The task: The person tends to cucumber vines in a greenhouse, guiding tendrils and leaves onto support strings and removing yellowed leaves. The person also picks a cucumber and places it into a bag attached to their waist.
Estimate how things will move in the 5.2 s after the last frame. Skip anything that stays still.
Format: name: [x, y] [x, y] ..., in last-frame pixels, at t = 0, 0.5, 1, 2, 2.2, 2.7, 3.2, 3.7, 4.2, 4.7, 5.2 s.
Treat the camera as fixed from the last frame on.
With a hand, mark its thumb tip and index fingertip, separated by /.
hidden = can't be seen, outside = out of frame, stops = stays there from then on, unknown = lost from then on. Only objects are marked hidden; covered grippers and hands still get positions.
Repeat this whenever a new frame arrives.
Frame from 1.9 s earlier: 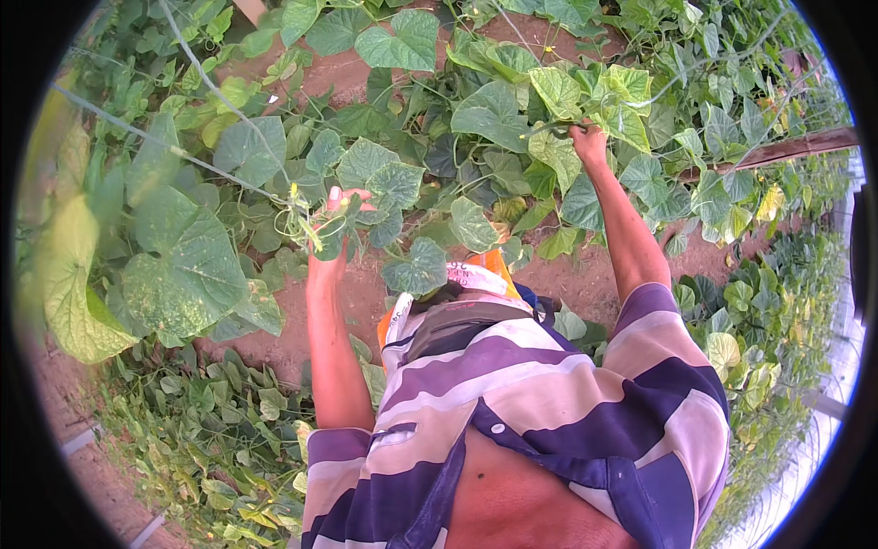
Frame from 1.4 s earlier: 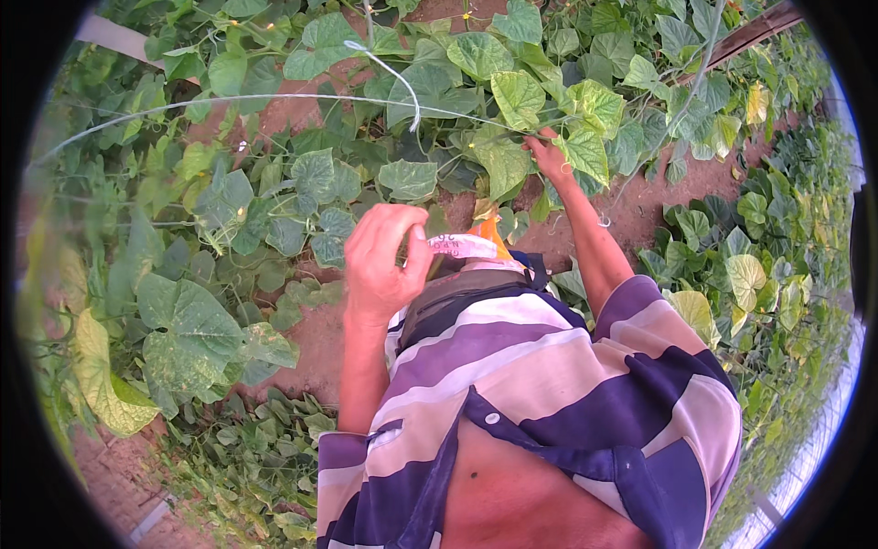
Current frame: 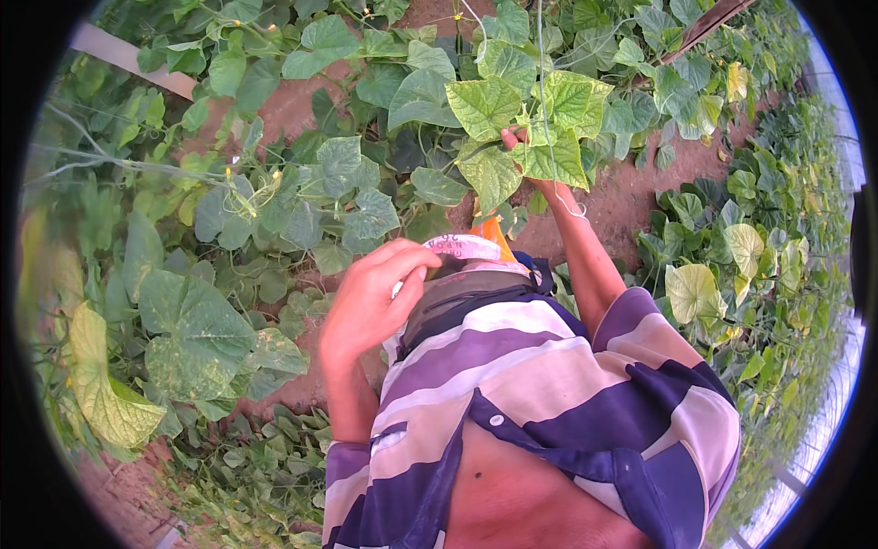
cucumber vine with light green top leaves: [524, 124] [510, 131] [475, 107] [483, 108] [490, 100] [503, 103] [496, 104] [492, 111] [485, 110] [490, 113] [467, 112]
grey support string with ring end: [545, 117] [545, 117] [545, 117] [602, 113] [545, 149] [660, 133] stops
left hand: [417, 272]/[433, 260] [487, 150]/[484, 146] [459, 137]/[461, 134] [479, 131]/[471, 131] [486, 121]/[477, 124] [495, 128]/[489, 130] [490, 131]/[484, 132] [495, 142]/[491, 139] [484, 134]/[478, 132] [492, 136]/[487, 133] [456, 132]/[456, 132]
right hand: [505, 135]/[510, 136] [500, 185]/[493, 161] [487, 133]/[483, 112] [662, 99]/[642, 84] [574, 234]/[552, 215] [521, 115]/[506, 128] [531, 134]/[519, 151] [524, 136]/[510, 141] [486, 164]/[494, 167] [512, 142]/[516, 137] [567, 187]/[565, 193]

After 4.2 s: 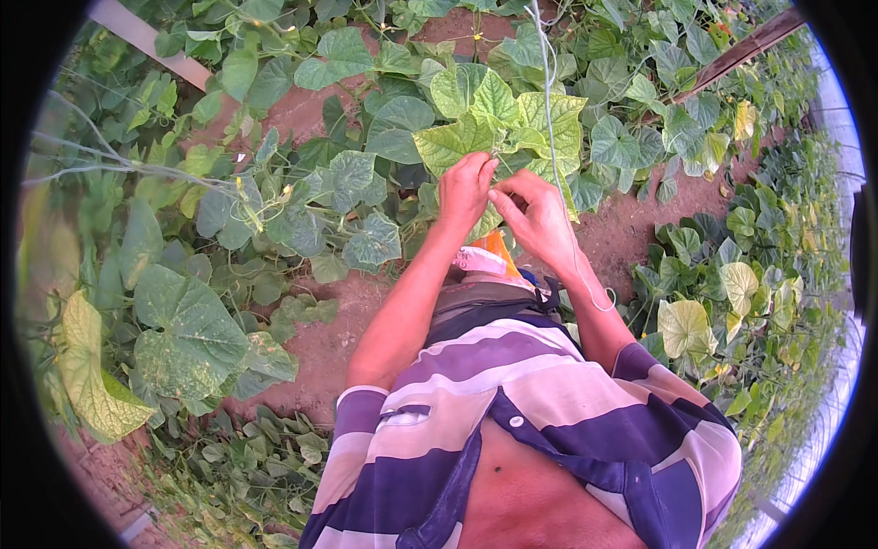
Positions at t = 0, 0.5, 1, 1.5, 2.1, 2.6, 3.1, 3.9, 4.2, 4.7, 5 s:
cucumber vine with light green top leaves: [499, 140] [503, 142] [480, 138] [464, 129] [478, 134] [456, 145] [476, 141] [482, 144] [515, 150] [541, 176] [531, 172]
grey support string with ring end: [557, 178] [557, 178] [557, 178] hidden hidden hidden [740, 96] [588, 176] [592, 146] [577, 151] [599, 145]
left hand: [494, 163]/[489, 159] [502, 166]/[498, 161] [467, 157]/[467, 156] [455, 151]/[454, 154] [460, 156]/[463, 152] [445, 159]/[449, 166] [463, 158]/[467, 158] [466, 159]/[467, 158] [500, 163]/[498, 161] [520, 188]/[526, 179] [518, 179]/[519, 175]
right hand: [496, 195]/[502, 198] [522, 173]/[526, 168] [571, 222]/[569, 228] [488, 292]/[480, 273] [701, 9]/[770, 19] outside [779, 121]/[774, 100] [572, 201]/[561, 195] [552, 195]/[547, 188] [522, 186]/[517, 190] [522, 182]/[518, 178]

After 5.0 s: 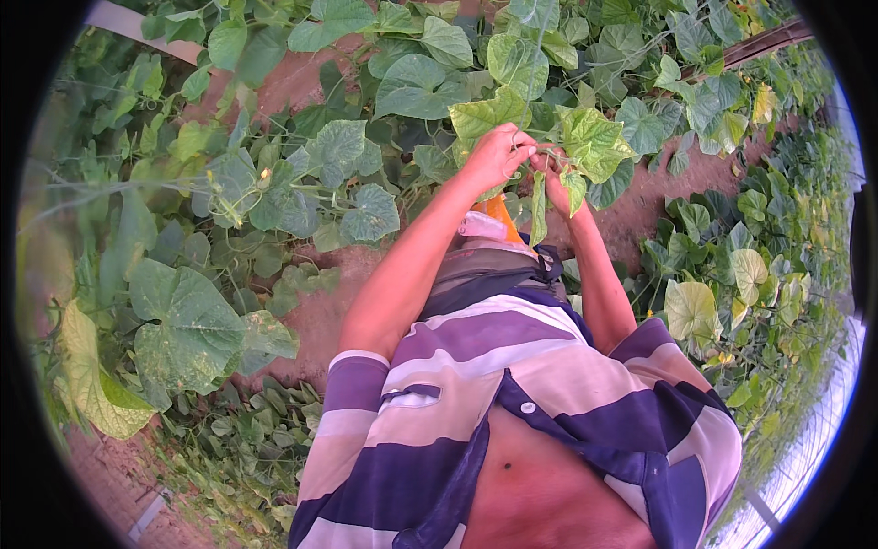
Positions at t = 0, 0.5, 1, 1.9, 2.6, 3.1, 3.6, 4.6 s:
cucumber vine with light green top leaves: [545, 144] [588, 149] [586, 162] [557, 146] [540, 136] [544, 137] [539, 128] [551, 130]
grey support string with ring end: [621, 122] [665, 115] [688, 178] [663, 185] [631, 126] [631, 129] [610, 113] [613, 149]
left hand: [531, 152]/[532, 146] [576, 160]/[573, 157] [575, 168]/[572, 166] [551, 154]/[549, 152] [533, 138]/[532, 134] [532, 135]/[530, 133] [526, 133]/[522, 115] [543, 138]/[539, 132]
right hand: [535, 154]/[531, 150] [579, 159]/[576, 152] [583, 173]/[581, 166] [556, 164]/[555, 158] [544, 150]/[548, 148] [539, 145]/[543, 145] [535, 133]/[531, 126] [632, 94]/[638, 68]

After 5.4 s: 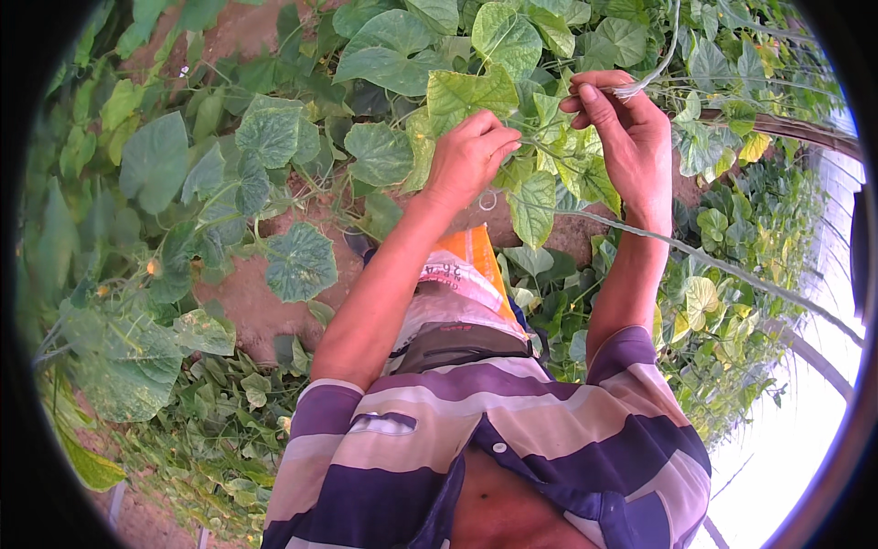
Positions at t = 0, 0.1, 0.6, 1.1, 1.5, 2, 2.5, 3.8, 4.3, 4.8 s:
cucumber vine with light green top leaves: [535, 141] [533, 137] [534, 124] [537, 94] [537, 94] [537, 94] hidden hidden hidden hidden
grey support string with knotted end: [634, 89] [630, 92] [648, 130] hidden hidden hidden hidden hidden hidden hidden
dark green cucumber: hidden hidden hidden hidden hidden hidden hidden [130, 274] [130, 274] [131, 299]
tall cucumber vine with large yellowed leaves: hidden hidden hidden hidden hidden hidden hidden [63, 344] [66, 373] [66, 373]
left hand: [515, 145]/[513, 134] [518, 141]/[515, 130] [514, 133]/[518, 120] [435, 222]/[451, 207] [297, 324]/[301, 317] [256, 340]/[258, 330] [208, 360]/[204, 348] [152, 360]/[156, 352] [137, 312]/[126, 297] [125, 331]/[129, 307]
right hand: [589, 91]/[579, 84] [568, 113]/[564, 103] [591, 116]/[588, 108] [505, 223]/[504, 206] [320, 363]/[313, 347] [270, 388]/[263, 377] [197, 448]/[186, 445] [86, 277]/[84, 266] [92, 300]/[93, 286] [89, 300]/[86, 269]

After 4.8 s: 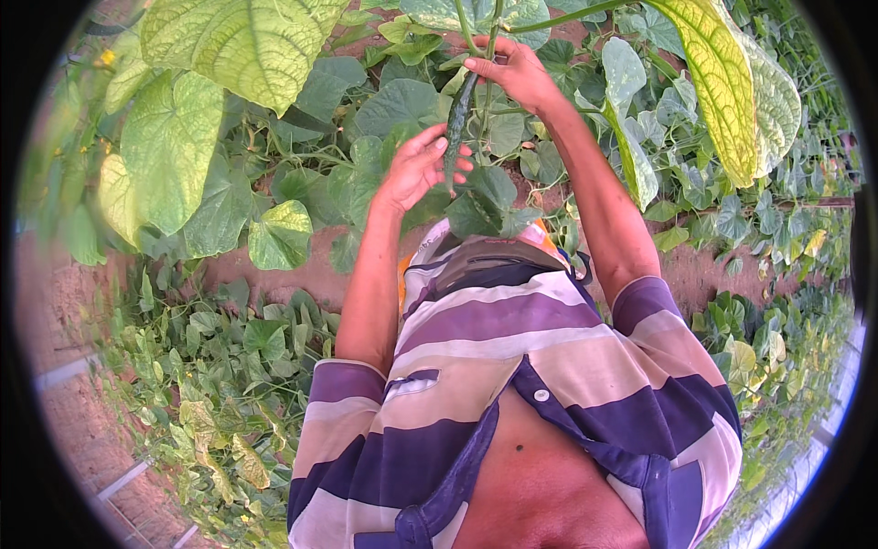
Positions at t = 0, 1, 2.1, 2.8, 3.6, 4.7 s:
dark green cucumber: [457, 126] [456, 195] hidden hidden hidden hidden
tall cucumber vine with large yellowed leaves: [494, 34] outside [485, 20] [507, 52] [516, 61] [503, 26]
left hand: [443, 139]/[456, 129] [453, 200]/[451, 193] [462, 207]/[472, 198] [501, 99]/[495, 89] [499, 112]/[506, 108] [480, 84]/[491, 77]
right hand: [464, 66]/[468, 49] [464, 65]/[465, 56] [473, 71]/[481, 33] [509, 93]/[505, 82] [515, 110]/[513, 107] [499, 189]/[495, 166]

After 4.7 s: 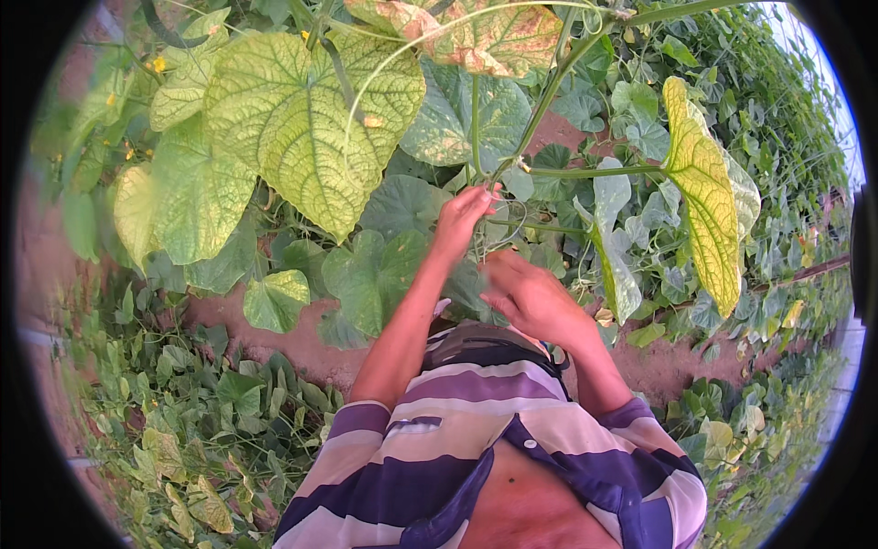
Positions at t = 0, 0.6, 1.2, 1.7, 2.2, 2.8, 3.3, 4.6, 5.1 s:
tall cucumber vine with large yellowed leaves: [519, 154] [543, 86] [568, 59] [554, 82] [563, 75] [579, 54] [569, 98] [519, 271] [520, 286]
left hand: [487, 195]/[497, 188] [488, 209]/[489, 193] outside outside outside unknown
right hand: [493, 294]/[493, 273] [503, 175]/[510, 167] [538, 167]/[543, 163] [526, 164]/[522, 162] [537, 157]/[533, 156] [537, 162]/[533, 162] [545, 167]/[542, 162] [541, 325]/[541, 325] [534, 295]/[537, 291]

